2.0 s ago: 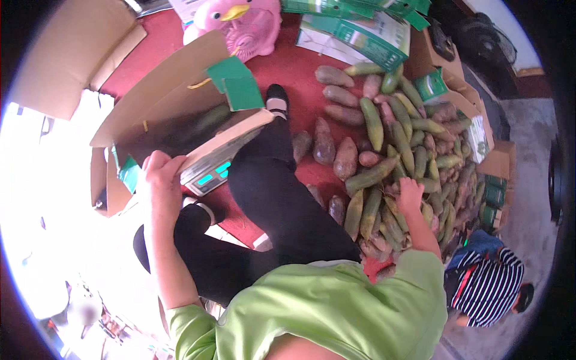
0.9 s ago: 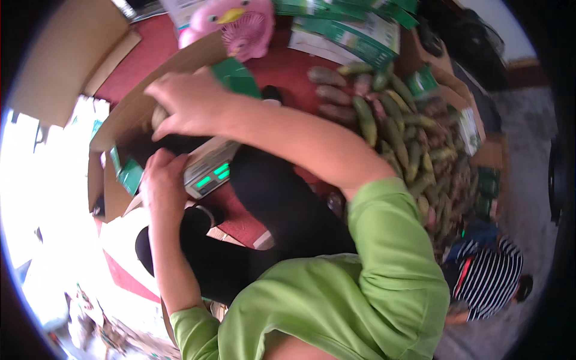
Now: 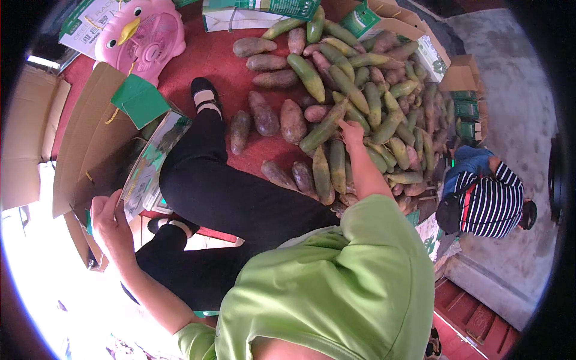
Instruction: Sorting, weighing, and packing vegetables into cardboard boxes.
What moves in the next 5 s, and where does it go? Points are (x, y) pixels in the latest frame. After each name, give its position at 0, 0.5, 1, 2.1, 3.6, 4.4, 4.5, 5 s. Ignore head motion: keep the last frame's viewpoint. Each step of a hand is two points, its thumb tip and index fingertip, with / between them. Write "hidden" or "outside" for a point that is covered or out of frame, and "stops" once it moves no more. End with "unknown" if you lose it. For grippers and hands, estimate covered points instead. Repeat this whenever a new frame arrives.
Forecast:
green and white cardboard gift box: (121, 153) (114, 156) (110, 162) (112, 170) (121, 147) (123, 147) (122, 146) (115, 154)
green radish: (324, 127) (322, 128) (319, 120) (125, 161) hidden hidden hidden hidden
left hand: (118, 207)/(117, 194) (118, 210)/(116, 196) (124, 210)/(122, 194) (121, 204)/(121, 193) (118, 216)/(115, 198) (118, 215)/(116, 201) (119, 217)/(116, 201) (120, 226)/(117, 203)
right hand: (338, 121)/(342, 121) (322, 122)/(332, 124) (317, 118)/(332, 113) (106, 122)/(98, 78) (281, 84)/(285, 68) (298, 97)/(299, 82) (292, 95)/(293, 80) (282, 103)/(282, 83)

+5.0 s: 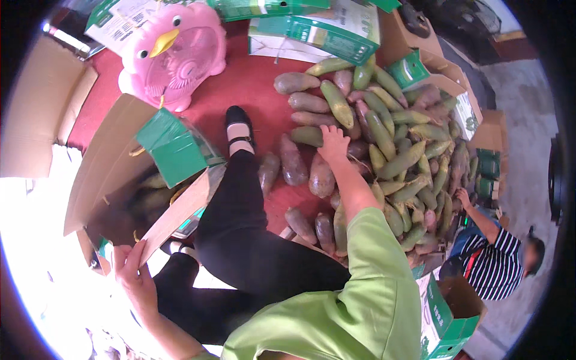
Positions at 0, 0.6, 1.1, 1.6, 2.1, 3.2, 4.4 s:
green and white cardboard gift box: (144, 184) (140, 195) (141, 200) (136, 197) (136, 203) (152, 179) (135, 204)
green radish: (311, 137) (317, 124) (22, 206) (100, 228) hidden hidden hidden
green radish: hidden hidden hidden hidden hidden (378, 200) (81, 206)
left hand: (142, 260)/(142, 240) (155, 258)/(152, 242) (155, 254)/(154, 243) (158, 254)/(158, 245) (153, 256)/(151, 244) (146, 247)/(138, 234) (159, 256)/(150, 246)
right hand: (323, 150)/(327, 128) (317, 140)/(326, 116) (63, 226)/(17, 149) (126, 228)/(96, 204) (137, 210)/(120, 194) (369, 209)/(386, 201) (113, 218)/(76, 181)

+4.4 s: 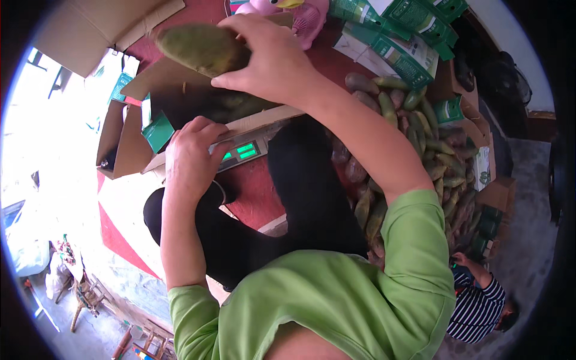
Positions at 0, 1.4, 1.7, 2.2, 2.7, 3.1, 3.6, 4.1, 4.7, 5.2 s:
green and white cardboard gift box: (216, 99) (234, 91) (234, 91) (230, 88) (224, 86) (222, 92) (221, 94) (221, 94) (222, 91) (211, 94)
long green radish: hidden (385, 189) (390, 190) (405, 179) (420, 88) (218, 101) stops
left hand: (226, 145)/(223, 132) (201, 122)/(197, 113) (212, 124)/(206, 116) (216, 126)/(207, 124) (201, 123)/(190, 133) (197, 121)/(188, 130) (145, 111)/(148, 107) (91, 137)/(98, 127) (138, 118)/(150, 129) (128, 125)/(148, 130)
right hand: (225, 77)/(222, 27) (401, 187)/(400, 193) (404, 186)/(402, 189) (398, 175)/(404, 179) (430, 98)/(449, 85) (305, 70)/(307, 51) (354, 145)/(354, 141) (351, 76)/(347, 72) (301, 45)/(295, 52) (300, 28)/(295, 30)

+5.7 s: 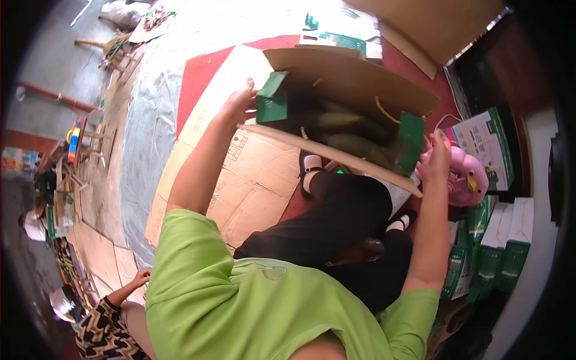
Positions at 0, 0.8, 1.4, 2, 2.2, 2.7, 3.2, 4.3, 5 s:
green and white cardboard gift box: (340, 117) (192, 201) (228, 202) hidden hidden hidden hidden hidden hidden
green and white cardboard gift box: (517, 234) (517, 234) (517, 234) (517, 234) (517, 234) (517, 234) (509, 243) (520, 258) (415, 165)
left hand: (251, 79)/(266, 93) (135, 191)/(148, 198) (257, 177)/(263, 164) (260, 176)/(264, 174) (255, 169)/(258, 167) (367, 124)/(372, 118) (403, 201)/(406, 200) (415, 195)/(418, 192) (390, 86)/(382, 83)
right hand: (437, 129)/(435, 129) (242, 172)/(253, 170) (401, 170)/(402, 160) (396, 292)/(398, 290) (394, 286)/(395, 284) (449, 286)/(450, 284) (500, 283)/(500, 281) unknown

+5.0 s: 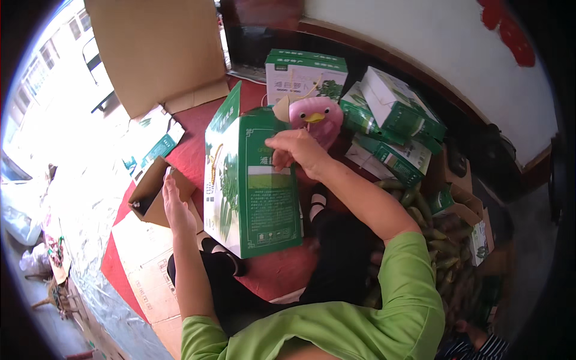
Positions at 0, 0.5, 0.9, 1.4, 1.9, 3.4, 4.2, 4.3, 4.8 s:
green and white cardboard gift box: (252, 180) (243, 180) (258, 180) (259, 182) (260, 178) (236, 195) (239, 189) (236, 192) (253, 191)
green radish: hidden hidden hidden hidden (372, 281) hidden (229, 186) (229, 186) hidden
left hand: (164, 182)/(167, 177) (191, 188)/(175, 165) (235, 211)/(237, 196) (240, 210)/(246, 205) (234, 209)/(239, 203) (247, 217)/(246, 217) (257, 212)/(256, 213) (255, 213)/(255, 214) (238, 210)/(243, 206)
right hand: (269, 141)/(272, 154) (304, 183)/(300, 180) (321, 185)/(317, 179) (322, 188)/(319, 178) (336, 257)/(335, 254) (355, 230)/(355, 222) (238, 190)/(230, 174) (238, 187)/(231, 171) (375, 206)/(376, 200)

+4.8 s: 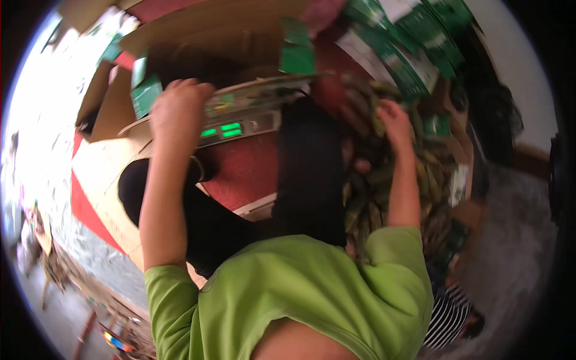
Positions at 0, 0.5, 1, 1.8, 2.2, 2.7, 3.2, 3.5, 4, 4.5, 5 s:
green and white cardboard gift box: (220, 72) (235, 68) (236, 62) (225, 62) (224, 60) (223, 61) (238, 61) (241, 64) (248, 65) (239, 60) (230, 63)
green radish: (391, 170) (391, 170) (391, 169) (383, 133) outside (224, 56) hidden hidden hidden hidden hidden
green radish: (404, 191) (404, 191) (404, 191) (404, 191) (404, 191) (404, 191) (404, 191) (404, 191) (409, 198) (404, 187) (388, 126)
left hand: (198, 100)/(206, 94) (191, 97)/(198, 88) (194, 98)/(197, 89) (200, 114)/(210, 100) (202, 108)/(210, 101) (202, 103)/(210, 98) (197, 97)/(203, 89) (190, 94)/(195, 85) (187, 95)/(191, 88) (198, 114)/(209, 101) (199, 124)/(213, 106)
right hand: (378, 110)/(379, 103) (343, 191)/(347, 190) (381, 169)/(395, 180) (379, 134)/(390, 133) (329, 43)/outside (247, 70)/(234, 35) (388, 111)/(393, 102) (367, 191)/(370, 191) (388, 192)/(392, 199) (392, 183)/(391, 188) (383, 141)/(386, 131)

